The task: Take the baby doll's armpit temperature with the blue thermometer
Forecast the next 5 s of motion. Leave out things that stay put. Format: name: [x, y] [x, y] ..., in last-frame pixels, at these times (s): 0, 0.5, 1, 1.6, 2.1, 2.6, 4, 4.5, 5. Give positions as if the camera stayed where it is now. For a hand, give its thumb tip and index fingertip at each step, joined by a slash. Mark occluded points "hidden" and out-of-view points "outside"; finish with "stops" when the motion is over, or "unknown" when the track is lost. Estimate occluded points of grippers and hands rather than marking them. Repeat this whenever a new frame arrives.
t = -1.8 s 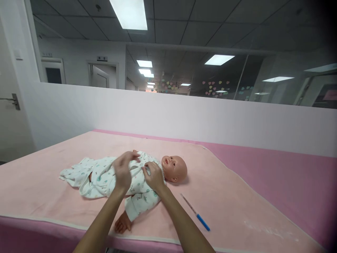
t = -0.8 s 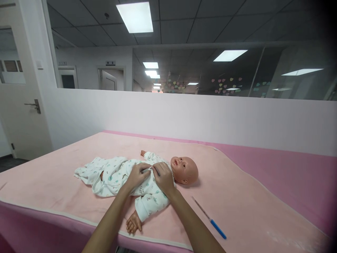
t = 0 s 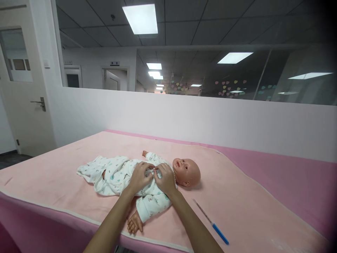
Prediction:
left hand: [150, 173]/[156, 168] [149, 172]/[153, 163] [149, 171]/[152, 163] [150, 172]/[152, 168] [149, 172]/[151, 167] [148, 172]/[152, 171] [139, 176]/[143, 170] [139, 175]/[142, 169] [140, 176]/[141, 172]
right hand: [156, 170]/[155, 172] [156, 169]/[155, 171] [155, 169]/[154, 171] [156, 168]/[154, 171] [156, 168]/[154, 170] [156, 169]/[154, 171] [146, 172]/[147, 174] stops

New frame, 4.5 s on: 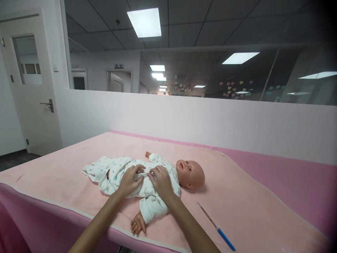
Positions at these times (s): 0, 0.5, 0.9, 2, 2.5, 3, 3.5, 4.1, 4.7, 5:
blue thermometer: [216, 227] [216, 227] [216, 227] [216, 227] [216, 227] [216, 227] [211, 214] [160, 163] [168, 163] [170, 169]
left hand: [142, 176]/[145, 170] [143, 177]/[145, 173] [143, 174]/[146, 172] [144, 176]/[145, 175] [143, 176]/[146, 175] [138, 172]/[139, 168] [163, 172]/[168, 172] [158, 162]/[159, 165] [162, 165]/[165, 164] [164, 169]/[166, 167]
right hand: [149, 174]/[150, 174] [151, 172]/[150, 175] [151, 173]/[151, 175] [151, 173]/[151, 175] [151, 173]/[151, 175] [163, 179]/[160, 175] [216, 217]/[215, 221] [163, 166]/[161, 165] [168, 165]/[166, 169] [173, 160]/[173, 172]

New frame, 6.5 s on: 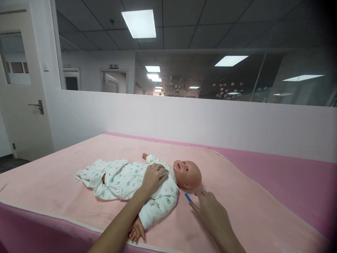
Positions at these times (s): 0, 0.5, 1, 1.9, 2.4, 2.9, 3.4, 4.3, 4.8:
left hand: [167, 175]/[169, 173] [163, 172]/[165, 172] [163, 170]/[167, 170] [163, 172]/[166, 171] [164, 172]/[167, 169] [162, 173]/[163, 169] [151, 173]/[154, 172] stops
right hand: [193, 199]/[194, 198] [166, 172]/[162, 167] [166, 174]/[163, 168] [167, 174]/[161, 168] [167, 172]/[164, 167] [170, 172]/[165, 167] [171, 173]/[165, 167] [161, 173]/[160, 176] [161, 173]/[160, 175]

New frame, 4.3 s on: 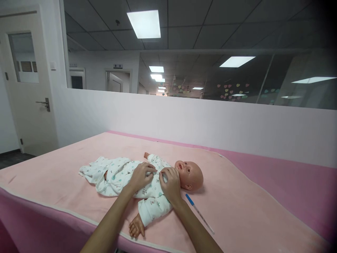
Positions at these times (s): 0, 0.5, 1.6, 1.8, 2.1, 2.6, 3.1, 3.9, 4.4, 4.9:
blue thermometer: [200, 214] [200, 214] [200, 214] [200, 214] [200, 214] [200, 214] [200, 214] [200, 214] [195, 207] [204, 196]
left hand: [152, 173]/[159, 173] [152, 171]/[156, 173] [148, 175]/[150, 171] [142, 173]/[145, 173] [138, 174]/[142, 173] [140, 175]/[143, 175] [142, 173]/[143, 175] [163, 164]/[165, 163] [163, 165]/[165, 165] [161, 161]/[162, 163]
right hand: [162, 173]/[161, 175] [162, 173]/[161, 174] [164, 172]/[162, 173] [164, 172]/[161, 173] [164, 172]/[162, 173] [164, 171]/[161, 173] [164, 173]/[163, 175] [169, 179]/[165, 177] [194, 199]/[191, 197] [209, 200]/[209, 206]

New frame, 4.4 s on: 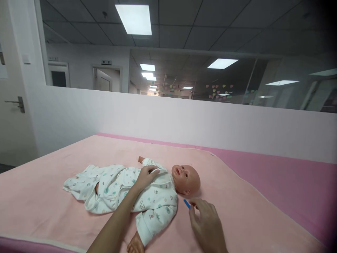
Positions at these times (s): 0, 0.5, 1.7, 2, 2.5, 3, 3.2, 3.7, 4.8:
blue thermometer: [194, 213] [203, 202] hidden hidden hidden hidden hidden hidden hidden
baby doll in white patterned onesie: [138, 188] [138, 188] [136, 188] [136, 190] [136, 190] [135, 192] [134, 191] [132, 191] [135, 189]
left hand: [160, 170]/[161, 170] [158, 167]/[158, 167] [154, 166]/[155, 164] [153, 170]/[153, 167] [151, 173]/[152, 165] [154, 175]/[150, 167] [155, 174]/[151, 167] [154, 173]/[150, 167] [153, 170]/[151, 165]
right hand: [193, 205]/[190, 203] [209, 207]/[208, 213] [162, 176]/[158, 178] [162, 176]/[157, 178] [158, 175]/[156, 179] [166, 182]/[162, 178] [195, 184]/[195, 177] [202, 171]/[199, 168] [202, 171]/[192, 170]

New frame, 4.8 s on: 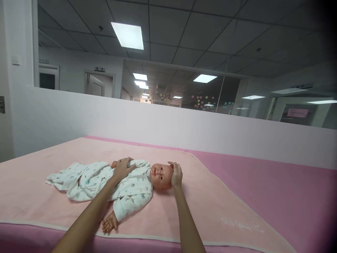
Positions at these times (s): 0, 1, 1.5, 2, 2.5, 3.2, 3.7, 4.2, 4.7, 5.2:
left hand: [135, 165]/[135, 162] [135, 164]/[134, 161] [134, 164]/[134, 160] [134, 164]/[134, 160] [134, 164]/[134, 160] [134, 164]/[134, 160] [137, 175]/[138, 170] [134, 162]/[135, 166] [134, 164]/[136, 167] [136, 170]/[137, 169]
right hand: [175, 164]/[169, 164] [168, 166]/[165, 166] [170, 166]/[167, 163] [170, 166]/[168, 165] [171, 166]/[171, 161] [171, 166]/[171, 161] [169, 168]/[171, 162] [141, 174]/[137, 174] [146, 172]/[141, 171] [146, 170]/[143, 171]

